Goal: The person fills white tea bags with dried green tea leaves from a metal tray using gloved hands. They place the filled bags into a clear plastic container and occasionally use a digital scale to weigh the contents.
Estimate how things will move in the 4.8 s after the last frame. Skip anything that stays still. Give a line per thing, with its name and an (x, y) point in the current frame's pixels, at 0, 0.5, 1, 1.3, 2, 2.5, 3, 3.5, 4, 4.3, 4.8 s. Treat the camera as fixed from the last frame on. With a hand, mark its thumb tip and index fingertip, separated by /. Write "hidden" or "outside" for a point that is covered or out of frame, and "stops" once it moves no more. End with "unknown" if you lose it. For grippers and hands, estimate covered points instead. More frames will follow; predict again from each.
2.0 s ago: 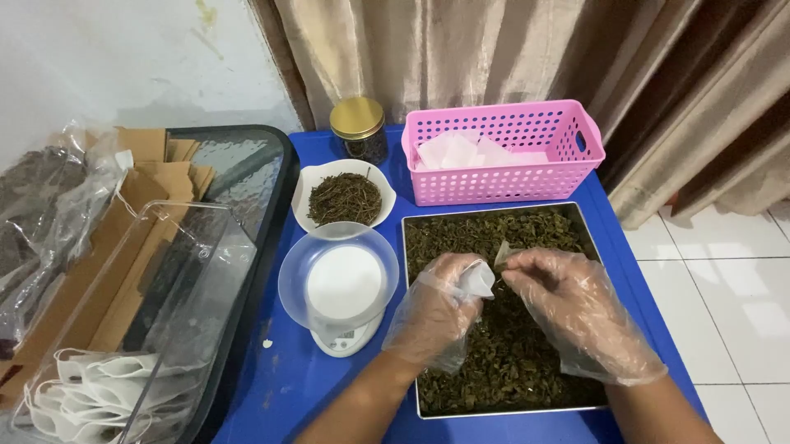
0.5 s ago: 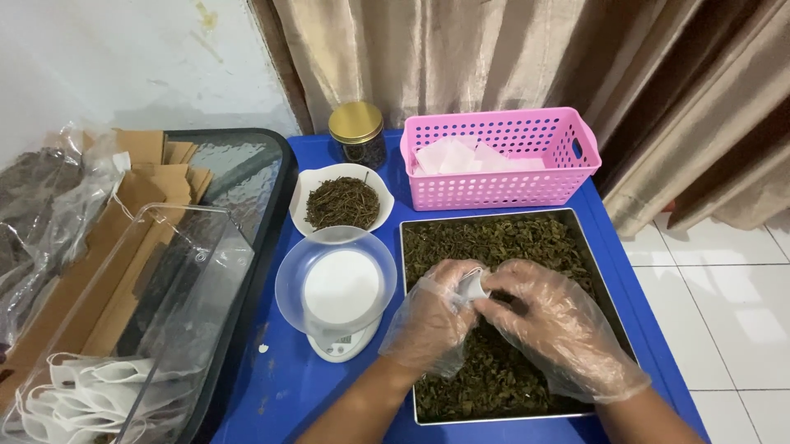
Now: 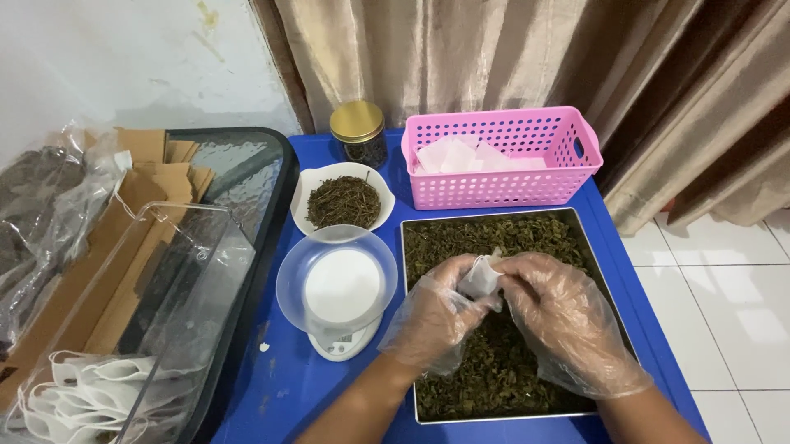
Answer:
white tea bag: (480, 279) (461, 271) (455, 269) (457, 270) (471, 282) (476, 286) (469, 284) (467, 274) stops
left hand: (498, 301)/(492, 265) (468, 292)/(467, 260) (464, 287)/(469, 263) (465, 288)/(471, 264) (473, 302)/(482, 273) (479, 307)/(483, 273) (476, 306)/(482, 269) (474, 294)/(481, 274) (469, 289)/(480, 272) (474, 292)/(472, 269) (475, 285)/(482, 269)
right hand: (505, 284)/(490, 269) (499, 295)/(488, 304) (500, 285)/(488, 307) (520, 300)/(495, 281) (512, 274)/(498, 260) (497, 281)/(489, 269) (495, 301)/(478, 281) (515, 278)/(503, 268) (523, 308)/(499, 288) (518, 281)/(503, 273) (517, 362)/(484, 365)

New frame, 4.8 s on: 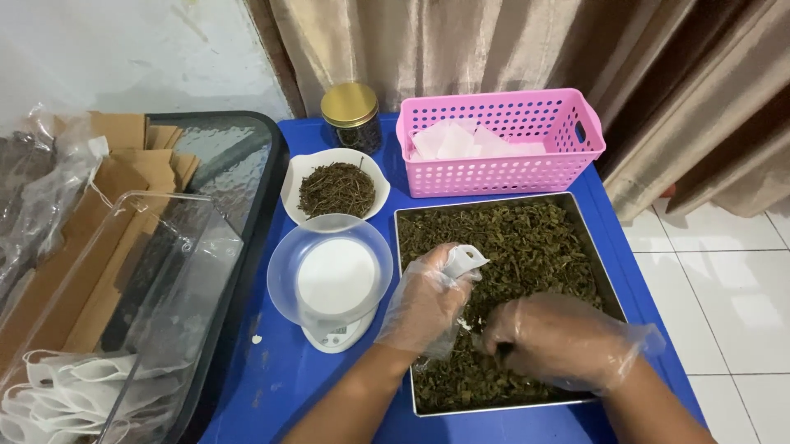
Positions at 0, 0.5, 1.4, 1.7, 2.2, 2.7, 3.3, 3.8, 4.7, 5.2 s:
white tea bag: (463, 261) (466, 264) (475, 277) (473, 276) (475, 277) (468, 279) (468, 269) (470, 269) (472, 279) (468, 268)
left hand: (473, 277)/(480, 260) (472, 285)/(481, 268) (481, 300)/(482, 271) (482, 295)/(478, 264) (483, 302)/(484, 265) (475, 290)/(489, 254) (473, 264)/(487, 239) (471, 269)/(491, 252) (483, 269)/(478, 257) (480, 282)/(486, 254)
right hand: (515, 355)/(482, 358) (512, 277)/(500, 267) (499, 274)/(488, 267) (499, 272)/(492, 262) (496, 269)/(490, 263) (489, 279)/(472, 256) (491, 269)/(481, 256) (485, 283)/(475, 264) (521, 275)/(483, 274) (493, 274)/(482, 257)

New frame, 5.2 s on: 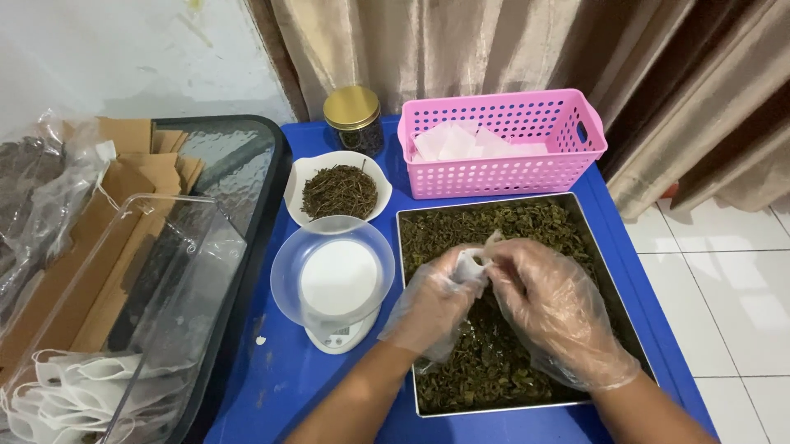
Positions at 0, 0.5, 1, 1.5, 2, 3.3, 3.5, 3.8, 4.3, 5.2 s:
white tea bag: (469, 268) (450, 255) (456, 259) (475, 274) (472, 274) (472, 284) (475, 273) (479, 270) (478, 272) (471, 263)
left hand: (482, 282)/(488, 254) (456, 268)/(464, 241) (461, 275)/(470, 248) (473, 292)/(484, 256) (469, 291)/(485, 256) (471, 281)/(484, 276) (479, 276)/(490, 261) (491, 288)/(492, 271) (490, 292)/(485, 280) (476, 282)/(475, 257)
right hand: (494, 273)/(483, 256) (448, 320)/(440, 327) (498, 289)/(483, 291) (504, 270)/(492, 260) (497, 276)/(491, 261) (480, 304)/(470, 289) (492, 290)/(480, 277) (495, 278)/(493, 264) (494, 269)/(493, 263) (530, 256)/(518, 245)

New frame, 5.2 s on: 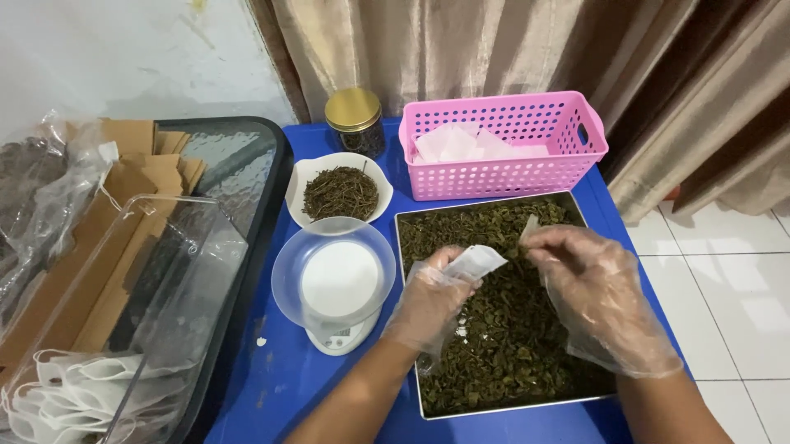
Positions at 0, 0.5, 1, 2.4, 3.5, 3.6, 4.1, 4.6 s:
white tea bag: (474, 264) (480, 271) (484, 278) (476, 281) (472, 283) (474, 282) (480, 273) (487, 271)
left hand: (479, 283)/(478, 258) (473, 293)/(485, 275) (479, 299)/(491, 284) (476, 277)/(484, 277) (481, 280)/(488, 272) (483, 280)/(490, 270) (487, 289)/(490, 273) (502, 292)/(497, 276)
right hand: (533, 256)/(521, 246) (514, 270)/(509, 257) (504, 272)/(499, 261) (495, 281)/(486, 277) (487, 298)/(480, 285) (490, 291)/(482, 281) (502, 270)/(497, 263) (503, 260)/(500, 247)

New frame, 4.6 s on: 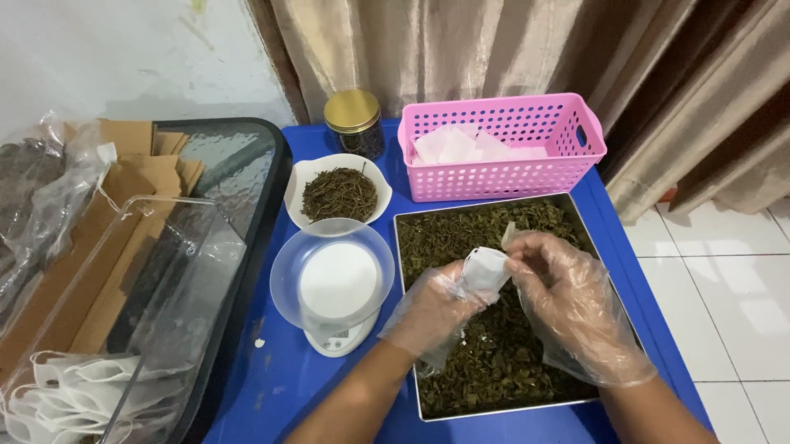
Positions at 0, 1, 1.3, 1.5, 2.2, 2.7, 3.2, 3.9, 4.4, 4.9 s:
white tea bag: (485, 273) (302, 285) (302, 285) (302, 285) (302, 285) (302, 285) (302, 285) (288, 290) (278, 306) (105, 267)
left hand: (500, 294)/(496, 277) (476, 276)/(471, 272) (477, 330)/(465, 310) (446, 372)/(455, 319) (452, 353)/(460, 324) (483, 313)/(465, 336) (463, 299)/(480, 285) outside/(222, 441) outside outside
right hand: (501, 262)/(498, 248) (358, 264)/(353, 242) (450, 280)/(458, 304) (489, 316)/(478, 311) (490, 324)/(486, 327) (500, 347)/(485, 345) (469, 310)/(461, 288) (286, 284)/(294, 256) (287, 300)/(254, 251) (120, 218)/(98, 212)

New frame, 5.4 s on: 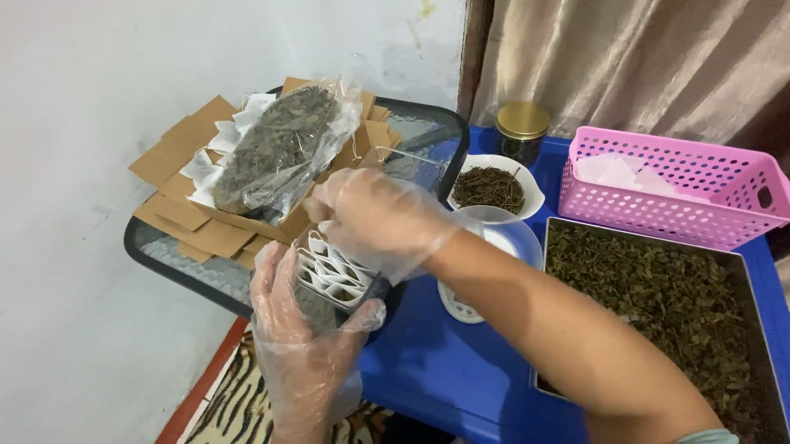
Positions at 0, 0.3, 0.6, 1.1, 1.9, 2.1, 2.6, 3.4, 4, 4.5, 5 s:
white tea bag: (328, 232) (346, 236) (329, 246) (337, 240) stops
white tea bag: hidden hidden hidden hidden hidden hidden hidden hidden hidden (662, 268) (635, 286)
left hand: (378, 302)/(292, 251) (380, 307)/(284, 253) (378, 302)/(271, 250) (382, 315)/(264, 256) (627, 362)/(629, 349) (635, 374)/(629, 352) (623, 381)/(623, 359) (639, 337)/(617, 306) (639, 327)/(617, 307) (651, 304)/(637, 259) (613, 290)/(610, 263)
right hand: (338, 223)/(323, 229) (327, 199)/(365, 226) (316, 237)/(361, 247) (327, 212)/(349, 227) (681, 335)/(670, 292) (666, 343)/(662, 294) (701, 319)/(658, 291) (674, 168)/(673, 204) (688, 167)/(690, 180) (683, 262)/(674, 276) (671, 299)/(664, 285)

